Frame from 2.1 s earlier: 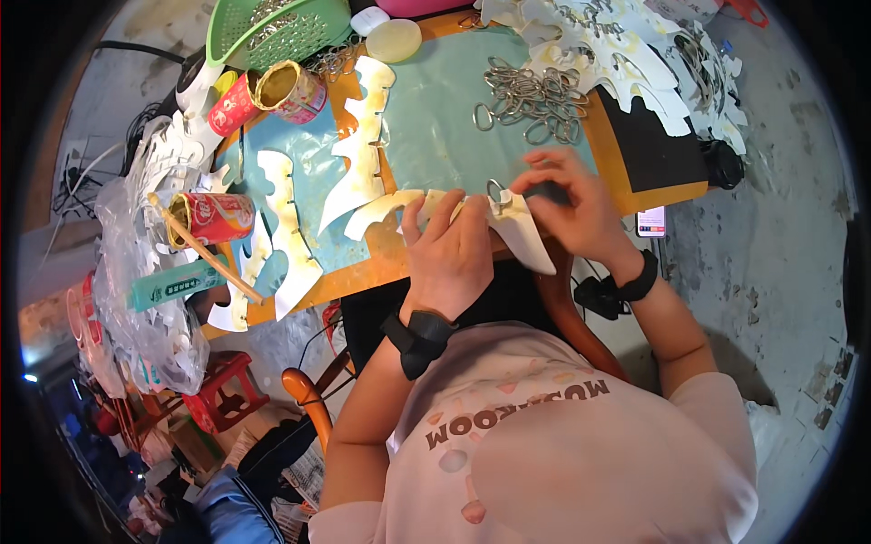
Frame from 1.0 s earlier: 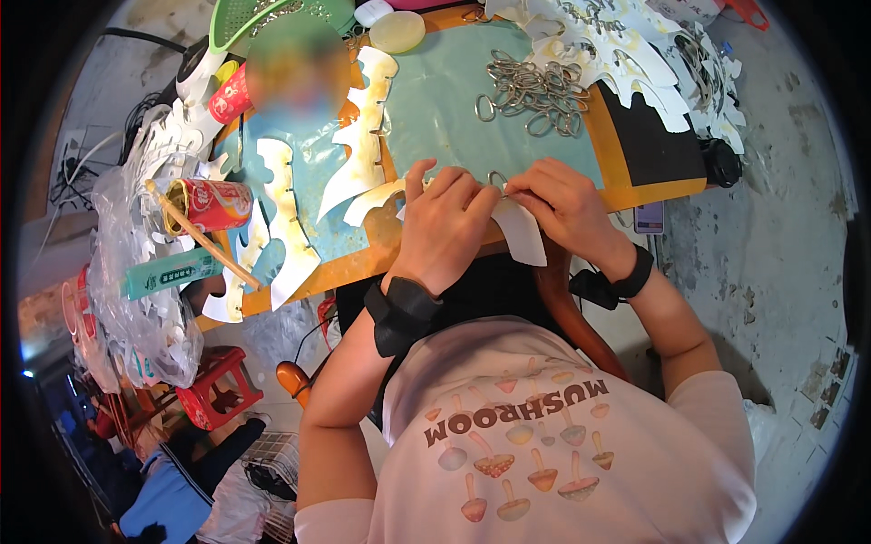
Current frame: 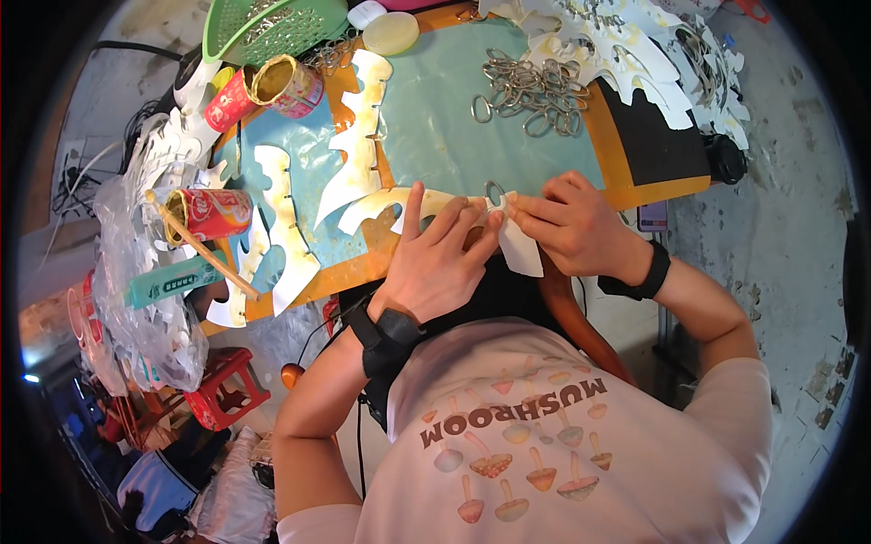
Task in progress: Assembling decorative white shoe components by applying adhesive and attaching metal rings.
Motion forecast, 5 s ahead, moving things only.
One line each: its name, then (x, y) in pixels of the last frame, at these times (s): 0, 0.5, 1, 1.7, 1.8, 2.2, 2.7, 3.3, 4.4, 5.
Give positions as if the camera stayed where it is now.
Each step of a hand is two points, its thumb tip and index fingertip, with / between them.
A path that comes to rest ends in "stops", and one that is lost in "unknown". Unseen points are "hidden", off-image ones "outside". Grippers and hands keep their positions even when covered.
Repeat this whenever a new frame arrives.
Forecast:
white notched shoe piece: (452, 205) (456, 203) (451, 212) (424, 224) (423, 225) (458, 247) (465, 242) (544, 217) (516, 242) (521, 244)
white notched shoe piece: (361, 137) (361, 137) (361, 137) (361, 137) (361, 137) (361, 137) (361, 137) (373, 163) (379, 155) (379, 155)
oval metal ring: (494, 193) (491, 196) (491, 196) (493, 223) (493, 227) (494, 244) (506, 262) (582, 239) hidden hidden
left hand: (471, 255)/(493, 215) (469, 249)/(500, 213) (468, 261)/(500, 224) (426, 278)/(420, 250) (422, 281)/(413, 253) (439, 285)/(475, 268) (370, 243)/(362, 227) (346, 231)/(337, 211) (529, 313)/(522, 308) (522, 308)/(522, 304)
right hand: (541, 232)/(518, 217) (671, 215)/(682, 194) (648, 207)/(653, 187) (502, 232)/(505, 233) (505, 229)/(503, 233) (492, 253)/(485, 268) (496, 277)/(493, 278) (578, 251)/(573, 250) (527, 272)/(525, 283) (515, 291)/(506, 278)

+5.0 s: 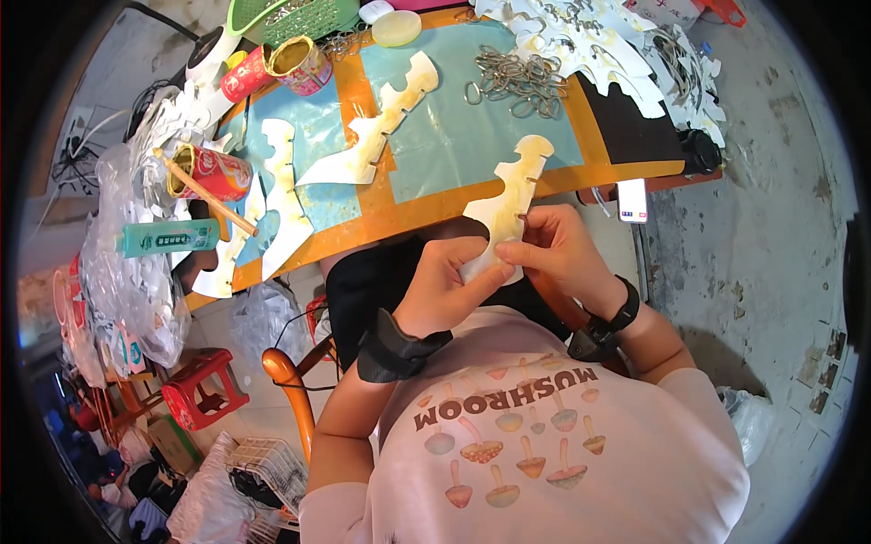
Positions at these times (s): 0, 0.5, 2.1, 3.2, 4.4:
white notched shoe piece: (508, 208) (501, 203) (488, 174) (484, 179) (466, 169)
oval metal ring: hidden (516, 248) (527, 158) (517, 167) hidden
oval metal ring: hidden hidden hidden (544, 111) (485, 156)
left hand: (509, 269)/(509, 269) (504, 263)/(500, 262) (466, 181)/(452, 161) (482, 196)/(431, 175) (468, 176)/(441, 159)
right hand: (502, 250)/(493, 242) (504, 230)/(507, 247) (548, 169)/(561, 171) (554, 116)/(557, 107) (494, 161)/(494, 150)

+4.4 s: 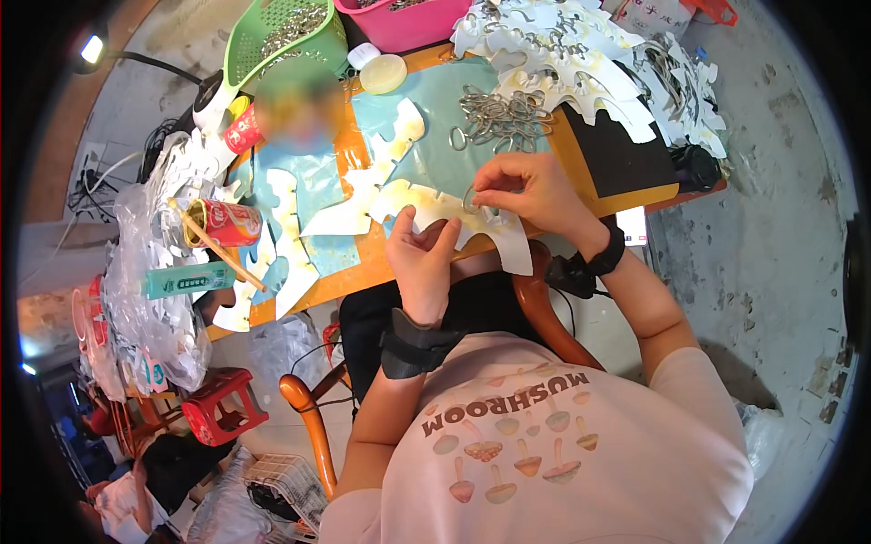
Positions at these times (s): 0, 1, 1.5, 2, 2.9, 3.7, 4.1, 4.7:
white notched shoe piece: (456, 214) (441, 221) (462, 222) (475, 220) (482, 229) (486, 224) (480, 226) (486, 234)
left hand: (457, 221)/(432, 204) (460, 229)/(435, 209) (477, 278)/(468, 283) (470, 216)/(462, 185) (471, 227)/(479, 220) (468, 231)/(488, 213) (464, 221)/(477, 206) (469, 241)/(478, 226)
right hand: (481, 204)/(481, 194) (476, 215)/(476, 208) (486, 205)/(479, 199) (493, 213)/(489, 203) (492, 211)/(500, 207) (514, 215)/(505, 184) (512, 218)/(500, 181) (506, 236)/(486, 210)

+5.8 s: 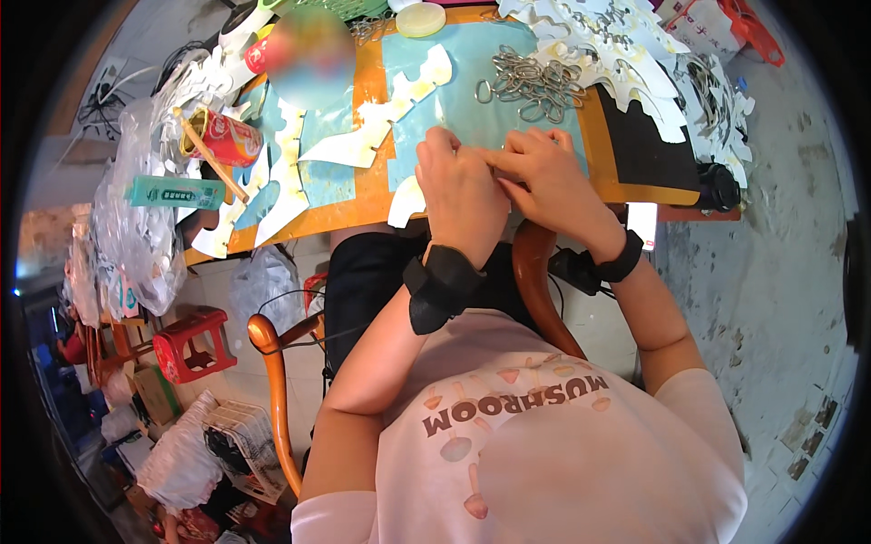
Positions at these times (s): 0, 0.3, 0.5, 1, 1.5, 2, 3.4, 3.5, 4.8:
left hand: (486, 174)/(480, 169) (470, 178)/(463, 183) (464, 178)/(456, 181) (475, 168)/(472, 170) (472, 179)/(465, 181) (467, 180)/(461, 154) (486, 178)/(486, 172) (485, 179)/(485, 173) (475, 236)/(493, 197)
right hand: (504, 180)/(481, 152) (504, 181)/(488, 159) (513, 186)/(493, 166) (519, 186)/(499, 163) (521, 189)/(492, 165) (523, 198)/(491, 182) (513, 184)/(508, 170) (512, 182)/(507, 169) (531, 211)/(524, 190)

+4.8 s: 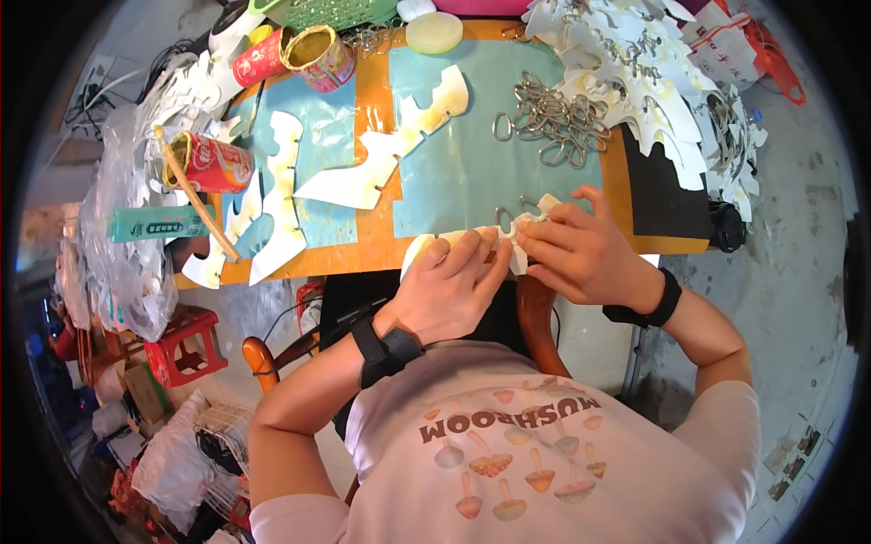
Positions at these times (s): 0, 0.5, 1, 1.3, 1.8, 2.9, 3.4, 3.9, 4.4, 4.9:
white notched shoe piece: (506, 242) (495, 232) (524, 255) (534, 288) (512, 302) (525, 289) (481, 258) (483, 301) (511, 319) (515, 324)
oval metal ring: (528, 205) (525, 254) (519, 316) (514, 347) (501, 370) (492, 366) (473, 307) (531, 283) (536, 302) (539, 309)
oval metal ring: (505, 219) (520, 215) (535, 293) (533, 307) (531, 332) (522, 334) (495, 275) (493, 276) (501, 299) (497, 304)
left hand: (482, 280)/(504, 243) (468, 265)/(507, 247) (499, 285)/(501, 249) (511, 303)/(517, 278) (497, 326)/(512, 298) (491, 333)/(511, 310) (466, 256)/(484, 276) (413, 248)/(481, 269) (496, 319)/(494, 321) (495, 317)/(492, 309)
right hand: (543, 260)/(538, 238) (514, 241)/(510, 221) (541, 283)/(532, 257) (536, 315)/(524, 270) (532, 294)/(515, 292) (515, 303)/(511, 276) (553, 291)/(557, 277) (503, 273)/(506, 274) (508, 294)/(512, 292) (497, 304)/(505, 303)

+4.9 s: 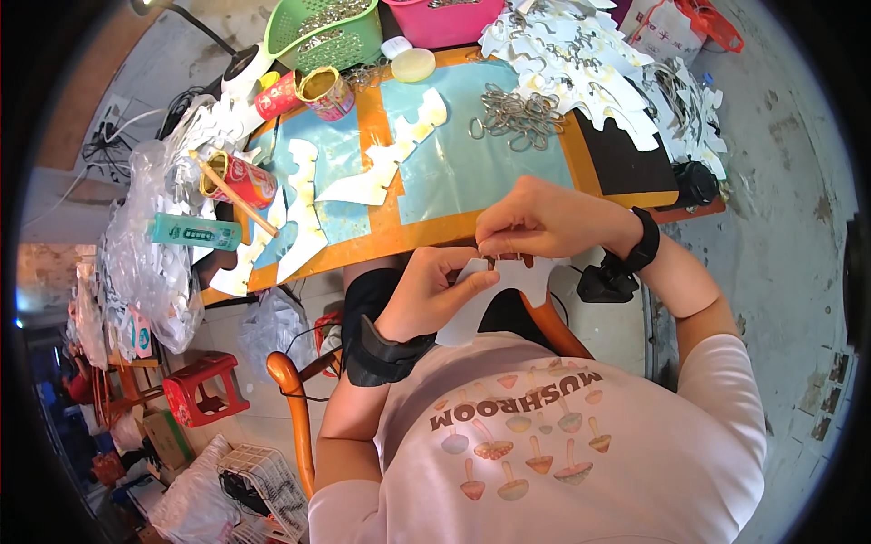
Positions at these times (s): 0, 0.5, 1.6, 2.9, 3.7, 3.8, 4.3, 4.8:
white notched shoe piece: (510, 276) (514, 278) (477, 239) (464, 252) (507, 192) (507, 190) (487, 200) (467, 216)
oval metal ring: (528, 260) (529, 264) (451, 226) (448, 226) hidden hidden hidden hidden
oval metal ring: (491, 261) (495, 266) (472, 217) (483, 213) (508, 223) (502, 222) (499, 203) hidden
left hand: (493, 276)/(490, 274) (493, 278)/(492, 269) (452, 248)/(459, 247) (443, 249)/(456, 248) (469, 236)/(482, 214) (476, 237)/(485, 217) (464, 240)/(448, 206) (462, 256)/(477, 243)
right hand: (489, 253)/(497, 255) (490, 259)/(494, 255) (652, 221)/(651, 217) (467, 243)/(470, 234) (529, 226)/(510, 209) (535, 224)/(519, 204) (501, 210)/(504, 192) (468, 237)/(471, 238)

